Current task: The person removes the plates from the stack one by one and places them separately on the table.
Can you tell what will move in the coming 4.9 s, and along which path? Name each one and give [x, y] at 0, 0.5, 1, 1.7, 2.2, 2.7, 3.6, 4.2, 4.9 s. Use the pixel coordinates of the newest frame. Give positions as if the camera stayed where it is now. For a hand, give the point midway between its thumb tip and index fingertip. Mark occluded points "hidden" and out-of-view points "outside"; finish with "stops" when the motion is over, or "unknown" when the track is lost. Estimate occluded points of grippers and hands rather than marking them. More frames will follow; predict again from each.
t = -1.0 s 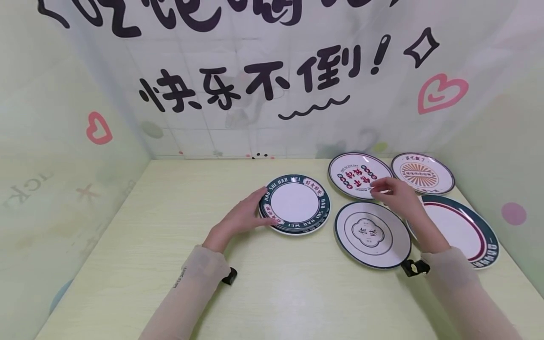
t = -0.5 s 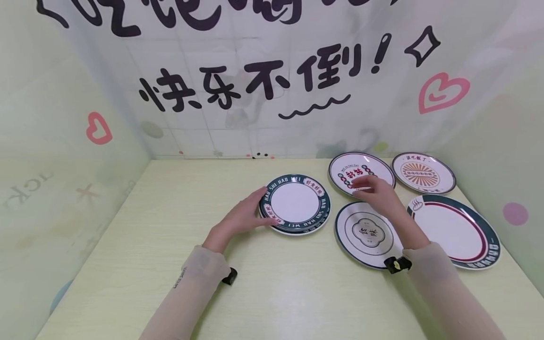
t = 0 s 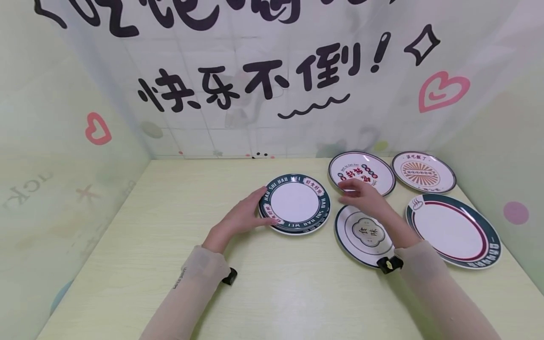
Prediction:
small white plate with green lettered rim: [294, 202] [294, 202] [294, 202] [294, 202] [294, 202] [293, 202] [288, 201] [281, 200] [271, 196]
right hand: [331, 192] [321, 198] stops

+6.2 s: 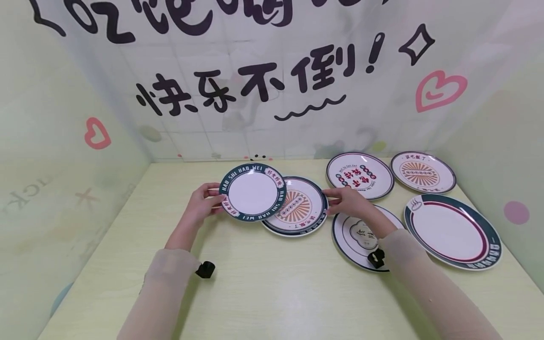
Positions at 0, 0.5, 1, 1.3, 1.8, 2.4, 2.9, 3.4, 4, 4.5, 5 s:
small white plate with green lettered rim: [252, 192] [242, 187] [226, 181] [217, 180] [206, 180] [192, 183] [178, 182] [170, 182] stops
left hand: [215, 190] [205, 189] [190, 188] [182, 190] [173, 192] [162, 196] [149, 195] [142, 196] [140, 191] [138, 193] [136, 186]

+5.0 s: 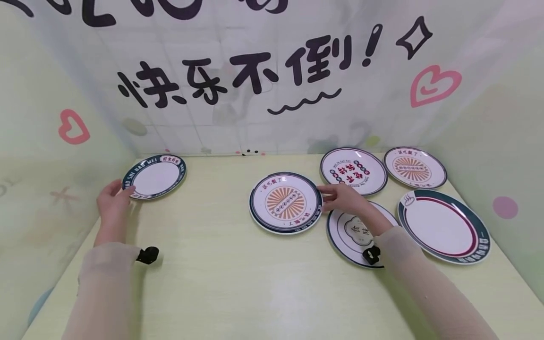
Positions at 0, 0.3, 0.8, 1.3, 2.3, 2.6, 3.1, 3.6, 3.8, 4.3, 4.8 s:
left hand: [120, 183] [128, 180] [140, 176] [154, 175] [192, 176] [205, 177] [226, 181] [241, 189] [246, 192] [250, 196] [250, 198]

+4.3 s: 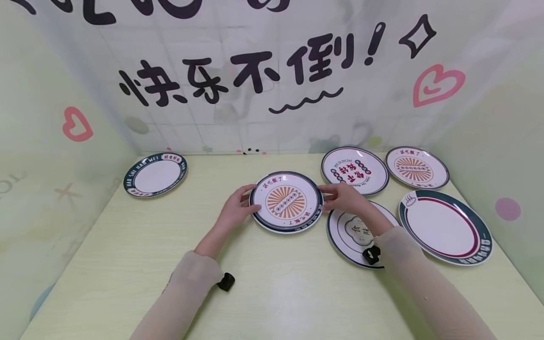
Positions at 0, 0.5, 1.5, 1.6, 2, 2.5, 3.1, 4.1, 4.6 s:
white plate with orange sunburst: [286, 200] [285, 200] [276, 202] [274, 202] [264, 198] [238, 181] [214, 177] [220, 177] [219, 176]
left hand: [251, 195] [250, 197] [239, 194] [238, 194] [227, 189] [199, 179] [177, 180] [183, 182] [184, 180]

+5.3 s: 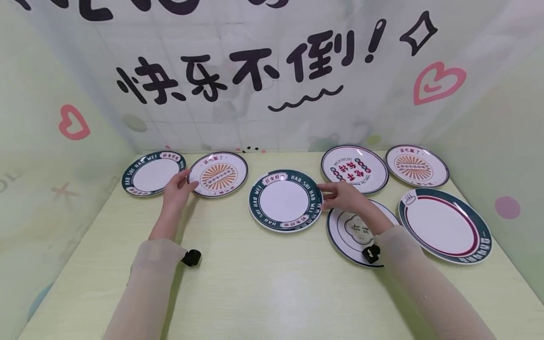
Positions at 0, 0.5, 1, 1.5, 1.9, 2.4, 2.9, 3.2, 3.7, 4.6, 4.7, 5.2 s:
left hand: [186, 175] [190, 175] [193, 176] [198, 178] [205, 179] [214, 181] [223, 183] [228, 185] [242, 190] [247, 196] stops

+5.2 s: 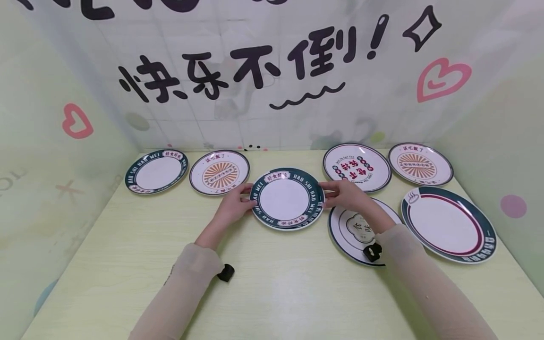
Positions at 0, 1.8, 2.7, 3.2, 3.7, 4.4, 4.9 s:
larger white plate with green lettered rim: [286, 198] [267, 199] [229, 202] [207, 207] [187, 216] [172, 220] hidden
left hand: [247, 194] [228, 189] [187, 193] [166, 200] [146, 208] [132, 214] unknown

